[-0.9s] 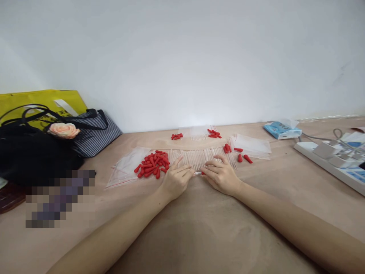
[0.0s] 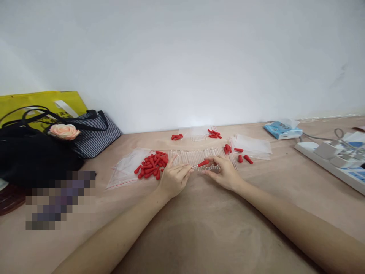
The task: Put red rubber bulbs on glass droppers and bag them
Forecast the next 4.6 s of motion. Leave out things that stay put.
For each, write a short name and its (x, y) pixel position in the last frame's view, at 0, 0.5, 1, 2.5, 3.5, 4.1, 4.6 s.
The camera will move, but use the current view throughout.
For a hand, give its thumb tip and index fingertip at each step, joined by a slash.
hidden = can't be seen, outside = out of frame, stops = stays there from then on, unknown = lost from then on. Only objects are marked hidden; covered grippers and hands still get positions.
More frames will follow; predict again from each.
red rubber bulb: (204, 163) (218, 142) (234, 144) hidden (234, 148) stops
glass dropper tube: (194, 167) (204, 153) (236, 158) hidden (236, 159) stops
red rubber bulb: (239, 150) (239, 150) hidden (225, 144) (206, 168) stops
glass dropper tube: hidden hidden hidden (185, 156) (194, 168) (196, 169) (198, 170)
left hand: (191, 171)/(194, 171) (192, 170)/(193, 164) (184, 167)/(177, 162) (178, 160)/(180, 160) (181, 169)/(191, 167) (182, 171)/(193, 168) (186, 172)/(196, 171)
right hand: (204, 170)/(205, 163) (213, 148)/(216, 152) (233, 149)/(235, 154) (224, 146)/(224, 139) (205, 171)/(202, 170) stops

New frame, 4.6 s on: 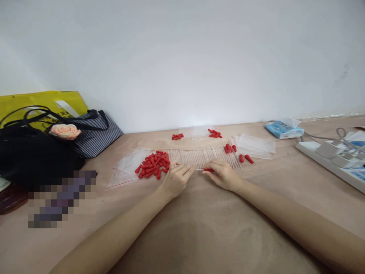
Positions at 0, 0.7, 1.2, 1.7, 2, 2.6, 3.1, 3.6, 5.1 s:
red rubber bulb: (208, 170) (206, 169) (205, 172) (208, 160) (220, 141) (238, 144) (235, 148) stops
glass dropper tube: (198, 170) (198, 169) (197, 171) (198, 165) (216, 158) (239, 159) stops
red rubber bulb: (249, 159) (249, 159) (249, 159) (249, 159) (249, 159) (249, 159) (250, 159) (250, 155) (210, 165)
glass dropper tube: hidden hidden hidden hidden hidden hidden hidden (180, 159) (198, 166)
left hand: (187, 172)/(197, 171) (189, 171)/(194, 171) (191, 172)/(195, 174) (193, 171)/(197, 170) (193, 169)/(192, 166) (182, 166)/(177, 164) (179, 164)/(174, 167) (179, 162)/(172, 169) (186, 168)/(196, 166)
right hand: (205, 173)/(203, 173) (206, 172)/(204, 170) (204, 174)/(204, 174) (202, 166)/(204, 159) (216, 147)/(216, 138) (230, 147)/(233, 142) (248, 159)/(256, 160) (249, 157)/(255, 159) (208, 168)/(205, 168)

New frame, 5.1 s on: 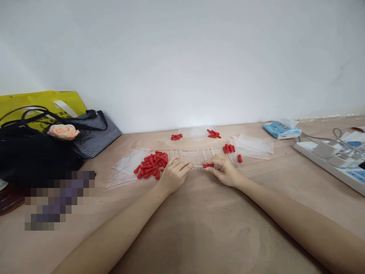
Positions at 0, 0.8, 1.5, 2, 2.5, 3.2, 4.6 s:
red rubber bulb: (208, 165) (207, 171) (202, 169) (202, 170) (201, 172) (207, 160) (236, 148)
glass dropper tube: (197, 166) (198, 169) (196, 169) (197, 170) (197, 172) (195, 165) (238, 159)
left hand: (184, 168)/(194, 166) (192, 170)/(198, 168) (192, 168)/(196, 167) (193, 171)/(196, 170) (195, 172)/(198, 172) (192, 168)/(192, 168) (178, 163)/(173, 164)
right hand: (206, 168)/(203, 168) (205, 173)/(201, 172) (205, 170)/(200, 167) (205, 171)/(199, 171) (201, 173)/(199, 175) (206, 164)/(206, 157) (240, 154)/(247, 159)

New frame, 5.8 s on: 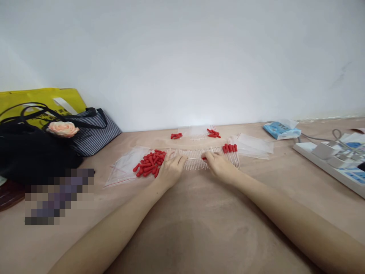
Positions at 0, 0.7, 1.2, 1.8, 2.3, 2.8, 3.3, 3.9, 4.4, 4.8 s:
red rubber bulb: (205, 158) (204, 163) (205, 165) (203, 166) (203, 166) (202, 168) (201, 168) (203, 164) (205, 159) (217, 138)
glass dropper tube: (193, 158) (194, 163) (194, 164) (194, 166) (194, 166) (195, 168) (197, 167) (195, 166) (196, 163) (217, 156)
left hand: (180, 160)/(186, 160) (180, 166)/(191, 163) (180, 167)/(193, 164) (186, 168)/(194, 167) (188, 165)/(193, 165) (189, 167)/(194, 167) (190, 168)/(194, 169) (189, 167)/(193, 169) (190, 166)/(193, 167) (193, 168)/(196, 164)
right hand: (208, 163)/(202, 161) (203, 166)/(200, 165) (203, 168)/(200, 166) (202, 169)/(199, 168) (203, 168)/(202, 164) (203, 169)/(201, 167) (201, 170)/(200, 169) (205, 166)/(201, 165) (203, 163)/(203, 155) (210, 146)/(208, 144)

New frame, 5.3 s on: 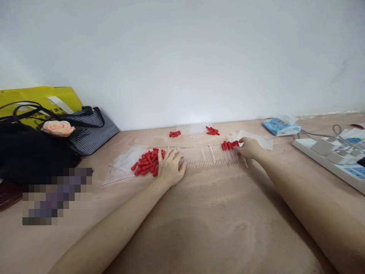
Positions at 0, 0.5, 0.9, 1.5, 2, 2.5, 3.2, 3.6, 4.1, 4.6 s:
red rubber bulb: hidden hidden hidden hidden (161, 155) (168, 153) (187, 162) (189, 162) (189, 164) (195, 168)
glass dropper tube: hidden hidden hidden hidden (209, 146) (198, 153) (198, 161) (198, 161) (198, 163) (198, 167)
left hand: (185, 163)/(184, 159) (185, 162)/(184, 159) (185, 162)/(184, 160) (185, 163)/(184, 160) (165, 158)/(166, 159) (169, 153)/(167, 156) (189, 164)/(191, 163) (192, 164)/(193, 163) (192, 165)/(193, 164) (195, 168)/(196, 167)
right hand: (235, 147)/(238, 143) (229, 151)/(228, 151) (232, 153)/(229, 154) (224, 152)/(226, 152) (216, 154)/(215, 153) (209, 160)/(205, 158) (207, 163)/(201, 161) (206, 164)/(201, 161) (205, 166)/(201, 164) (206, 171)/(198, 171)

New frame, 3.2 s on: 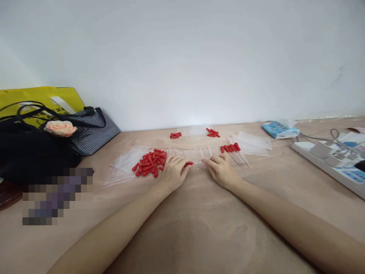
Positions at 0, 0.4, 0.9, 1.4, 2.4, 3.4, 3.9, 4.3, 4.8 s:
red rubber bulb: (188, 164) (190, 164) (190, 165) (196, 170) (192, 167) (195, 170) (192, 169) stops
glass dropper tube: (198, 163) (199, 163) (199, 165) (199, 169) stops
left hand: (190, 166)/(192, 165) (192, 165)/(193, 165) (193, 166)/(194, 166) (196, 169)/(197, 169) (194, 169)/(193, 169) (197, 171)/(195, 172) (196, 170)/(194, 170) (194, 171)/(192, 170) (196, 172)/(194, 173)
right hand: (208, 165)/(202, 162) (207, 165)/(202, 162) (205, 167)/(202, 166) (207, 172)/(198, 172) (209, 169)/(201, 169) (207, 171)/(196, 162) (202, 170)/(196, 161) (203, 169)/(201, 166) (202, 171)/(201, 171)

